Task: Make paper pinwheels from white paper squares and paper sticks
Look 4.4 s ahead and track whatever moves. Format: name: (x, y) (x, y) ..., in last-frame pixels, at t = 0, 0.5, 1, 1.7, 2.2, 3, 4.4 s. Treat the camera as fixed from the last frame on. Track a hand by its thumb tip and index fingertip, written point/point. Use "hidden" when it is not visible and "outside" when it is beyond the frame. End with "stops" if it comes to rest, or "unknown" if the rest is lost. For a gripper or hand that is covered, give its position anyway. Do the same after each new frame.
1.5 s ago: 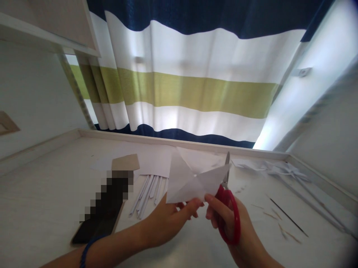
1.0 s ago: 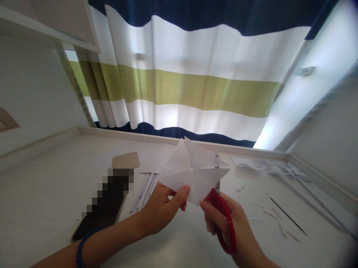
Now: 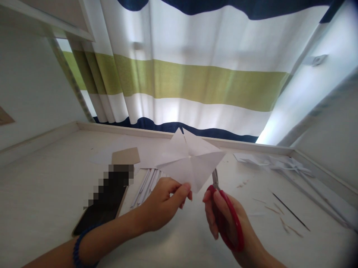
white paper square: (190, 159) (173, 148) (176, 150) stops
red-handled scissors: (221, 199) (204, 214) stops
left hand: (190, 184)/(191, 206) (179, 171)/(184, 190) (182, 175)/(187, 194) (182, 176)/(185, 200) stops
right hand: (209, 192)/(206, 206) (195, 216)/(191, 226) (194, 218)/(191, 231) (194, 217)/(193, 231) (195, 218)/(193, 232) (197, 216)/(196, 234) (195, 215)/(201, 236)

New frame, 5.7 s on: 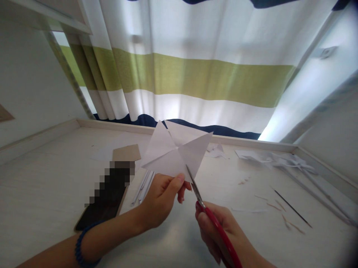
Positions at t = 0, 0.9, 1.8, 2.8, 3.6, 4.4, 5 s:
white paper square: (177, 150) (173, 155) (175, 156) (179, 162) (180, 161) (179, 162) (177, 163)
left hand: (182, 174)/(188, 196) (178, 166)/(177, 188) (178, 172)/(177, 194) (181, 178)/(181, 199) (180, 178)/(179, 201) (180, 179)/(180, 200) (178, 173)/(176, 197)
right hand: (195, 214)/(204, 232) (189, 221)/(203, 236) (199, 223)/(201, 235) (195, 220)/(202, 237) (191, 219)/(203, 237) (191, 222)/(204, 238) (190, 223)/(199, 236)

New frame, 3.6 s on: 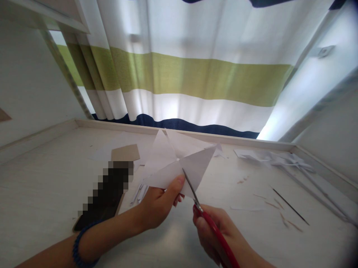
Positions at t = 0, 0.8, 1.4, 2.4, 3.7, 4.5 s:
right hand: (190, 218)/(202, 235) (189, 220)/(203, 237) (188, 222)/(197, 234) (193, 222)/(197, 233) (187, 225)/(200, 238) (185, 226)/(198, 237)

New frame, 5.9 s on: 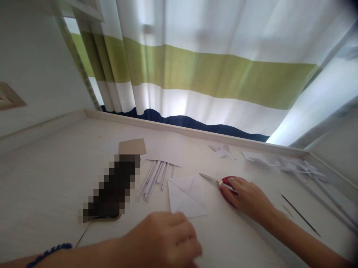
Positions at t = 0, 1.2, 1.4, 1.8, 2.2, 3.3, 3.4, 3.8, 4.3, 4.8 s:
white paper square: (186, 196) (190, 208) stops
right hand: (223, 188)/(224, 186) (206, 242)/(195, 229) (204, 232)/(196, 225) (199, 236)/(195, 235) (202, 226)/(193, 216) (201, 225)/(192, 213) stops

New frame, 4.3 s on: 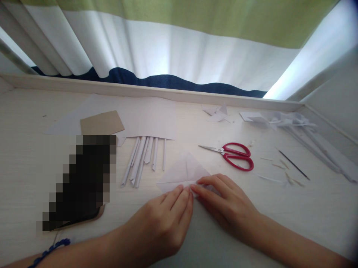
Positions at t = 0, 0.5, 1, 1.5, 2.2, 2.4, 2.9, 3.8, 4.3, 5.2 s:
white paper square: (187, 179) (187, 179) (187, 179) (187, 179) (187, 179) (187, 179) (186, 179) (187, 175) (193, 178) (200, 190)
right hand: (204, 199)/(192, 188) (205, 197)/(192, 188) (205, 200)/(193, 191) (205, 203)/(192, 189) (204, 201)/(191, 189) (204, 202)/(193, 189) (204, 203)/(192, 189) (202, 200)/(191, 190) (216, 208)/(205, 195) (221, 227)/(206, 208)

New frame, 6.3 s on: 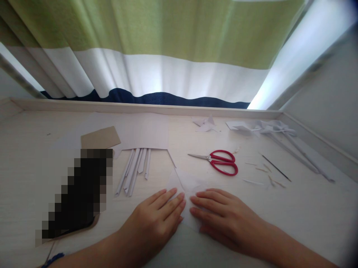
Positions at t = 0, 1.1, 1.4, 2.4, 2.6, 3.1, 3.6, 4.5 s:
left hand: (182, 216)/(189, 205) (182, 217)/(188, 204) (182, 217)/(188, 203) (184, 216)/(189, 203) (184, 218)/(189, 204) (184, 218)/(187, 205) (184, 219)/(185, 208) (186, 222)/(187, 207)
right hand: (202, 228)/(190, 212) (208, 223)/(194, 211) (209, 223)/(196, 212) (202, 222)/(196, 215) (207, 218)/(194, 210) (202, 208)/(190, 200) (196, 208)/(187, 200) (197, 205)/(186, 197)

